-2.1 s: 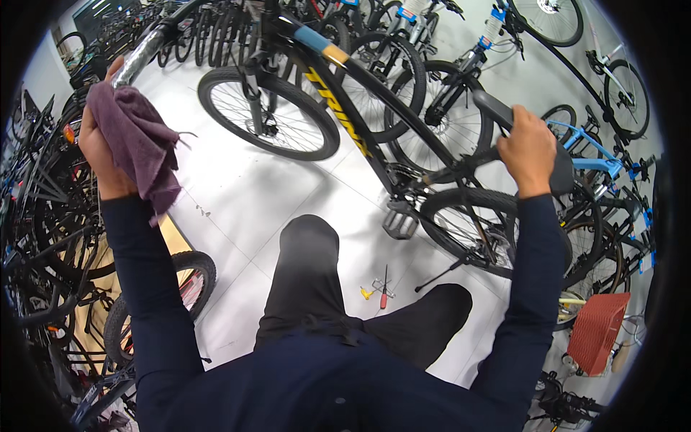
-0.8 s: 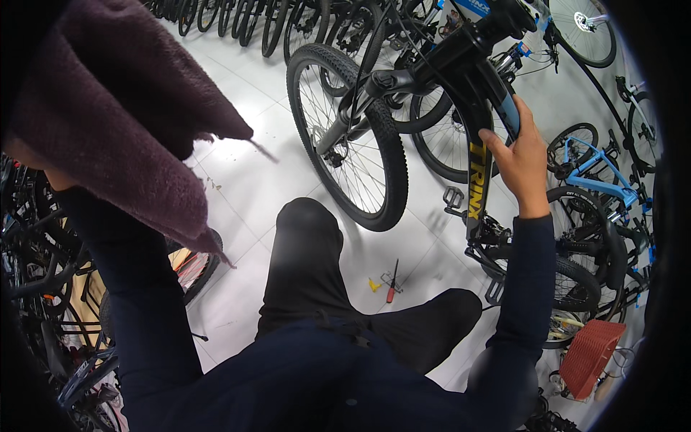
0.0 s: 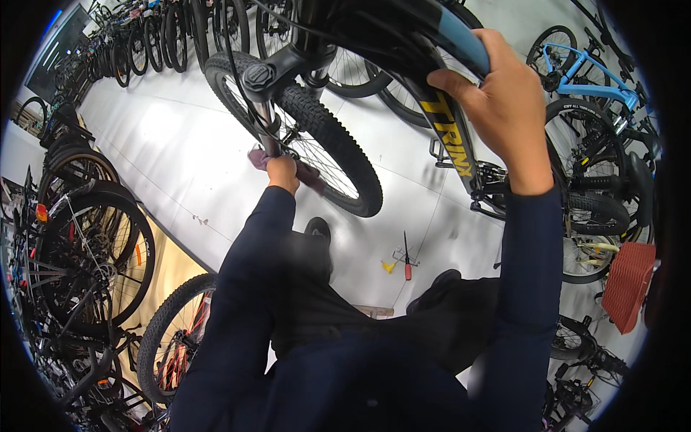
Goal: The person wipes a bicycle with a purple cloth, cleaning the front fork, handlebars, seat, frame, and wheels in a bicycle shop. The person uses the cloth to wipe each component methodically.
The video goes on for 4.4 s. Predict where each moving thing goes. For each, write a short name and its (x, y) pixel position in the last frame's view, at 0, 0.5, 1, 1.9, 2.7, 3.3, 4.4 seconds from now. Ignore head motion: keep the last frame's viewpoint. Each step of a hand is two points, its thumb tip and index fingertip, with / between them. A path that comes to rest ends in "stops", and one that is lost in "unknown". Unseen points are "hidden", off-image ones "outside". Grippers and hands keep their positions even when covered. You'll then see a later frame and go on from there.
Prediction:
purple cloth: (283, 165) (298, 173) (298, 172) (296, 153) (301, 153) (301, 153) (305, 167)
left hand: (283, 154)/(286, 149) (282, 160)/(287, 157) (287, 160)/(290, 155) (304, 160)/(301, 159) (310, 164)/(306, 164) (307, 163)/(303, 162) (302, 152)/(303, 160)
right hand: (436, 75)/(464, 48) (437, 76)/(464, 44) (436, 71)/(465, 42) (442, 79)/(470, 46) (446, 82)/(470, 51) (448, 81)/(472, 51) (440, 78)/(471, 53)

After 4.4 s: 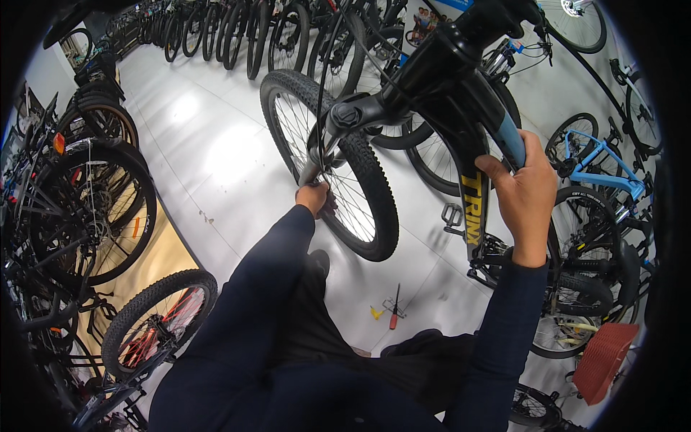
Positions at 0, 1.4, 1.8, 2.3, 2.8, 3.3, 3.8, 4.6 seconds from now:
purple cloth: (326, 200) (324, 202) (315, 205) (310, 201) (319, 216) (328, 203) (321, 198) (326, 200)
left hand: (327, 185)/(325, 193) (315, 193)/(318, 191) (306, 199)/(309, 197) (304, 193)/(308, 191) (307, 205)/(311, 205) (321, 194)/(328, 187) (320, 194)/(323, 196) (322, 193)/(318, 191)

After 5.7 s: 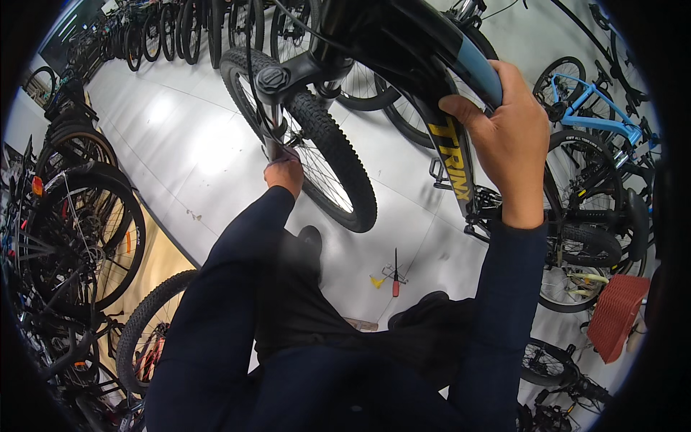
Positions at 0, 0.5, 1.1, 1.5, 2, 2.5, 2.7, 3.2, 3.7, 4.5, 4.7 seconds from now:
purple cloth: (285, 157) (285, 162) (267, 157) (269, 142) (308, 124) (324, 152) (283, 185) (302, 201) (305, 225) (352, 257) (349, 244)
black Trinx mountain bike: (438, 121) (434, 122) (431, 124) (425, 118) (461, 85) (500, 108) (499, 113) (500, 124) (500, 149) (470, 150) (470, 150)
left hand: (290, 166)/(286, 162) (291, 178)/(285, 176) (275, 163)/(285, 149) (281, 156)/(288, 135) (320, 142)/(316, 125) (330, 175)/(331, 152) (285, 199)/(288, 191) (308, 221)/(308, 215) (317, 234)/(317, 227) (341, 276)/(348, 273) (328, 254)/(333, 243)
right hand: (445, 98)/(482, 71) (443, 101)/(479, 78) (439, 99)/(476, 78) (436, 93)/(470, 81) (479, 68)/(498, 53) outside outside unknown

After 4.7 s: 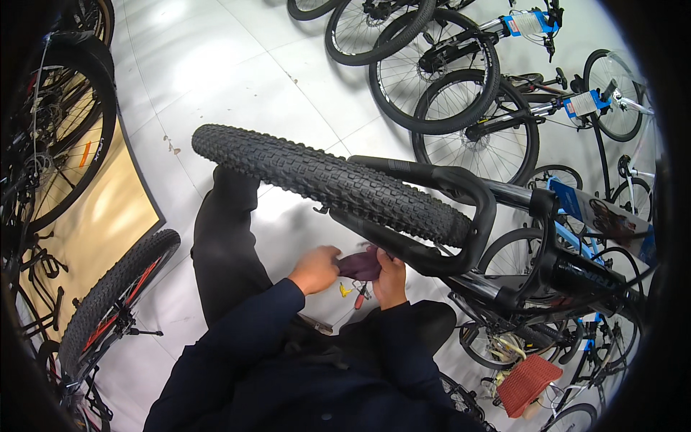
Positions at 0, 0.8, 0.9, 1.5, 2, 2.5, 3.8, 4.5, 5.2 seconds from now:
purple cloth: (358, 265) (354, 246) (356, 244) (352, 245) (354, 245) (320, 211) (428, 242) (326, 215) (314, 204)
left hand: (335, 267)/(340, 255) (341, 238)/(341, 234) (348, 235)/(351, 225) (354, 225)/(355, 212) (349, 216)/(352, 209) (288, 201)/(283, 206) (338, 242)/(335, 239) (323, 208)/(313, 202) (302, 201)/(308, 197)
right hand: (380, 249)/(379, 239) (362, 238)/(367, 222) (363, 234)/(368, 218) (365, 233)/(370, 217) (363, 240)/(367, 223) (372, 240)/(373, 229) (417, 261)/(421, 249) (349, 280)/(343, 275) (340, 282)/(335, 280)

